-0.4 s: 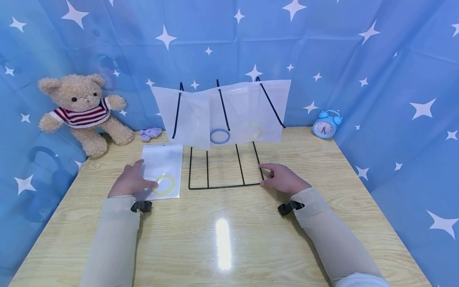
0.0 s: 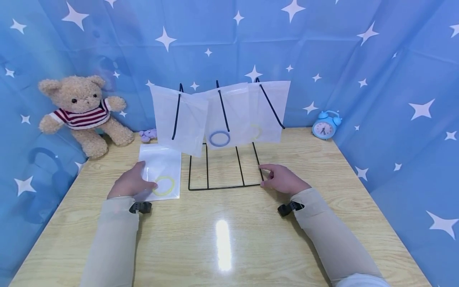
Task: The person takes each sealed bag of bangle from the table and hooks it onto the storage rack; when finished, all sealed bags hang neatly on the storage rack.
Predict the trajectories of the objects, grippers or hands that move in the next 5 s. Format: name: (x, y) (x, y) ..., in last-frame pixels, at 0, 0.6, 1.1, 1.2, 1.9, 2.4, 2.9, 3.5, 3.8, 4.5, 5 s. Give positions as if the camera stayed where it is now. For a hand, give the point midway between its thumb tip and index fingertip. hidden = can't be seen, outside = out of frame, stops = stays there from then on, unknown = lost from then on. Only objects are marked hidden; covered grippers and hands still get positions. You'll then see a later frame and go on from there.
white sealed bag with yellow bangle: (159, 172) (159, 172) (154, 166) (154, 163) (141, 143) (134, 141) (142, 148) (153, 157) (163, 158) (167, 154) (168, 141)
left hand: (155, 173) (149, 169) (142, 163) (141, 161) (125, 151) (116, 151) (125, 154) (136, 157) (143, 157) (148, 154) (151, 149)

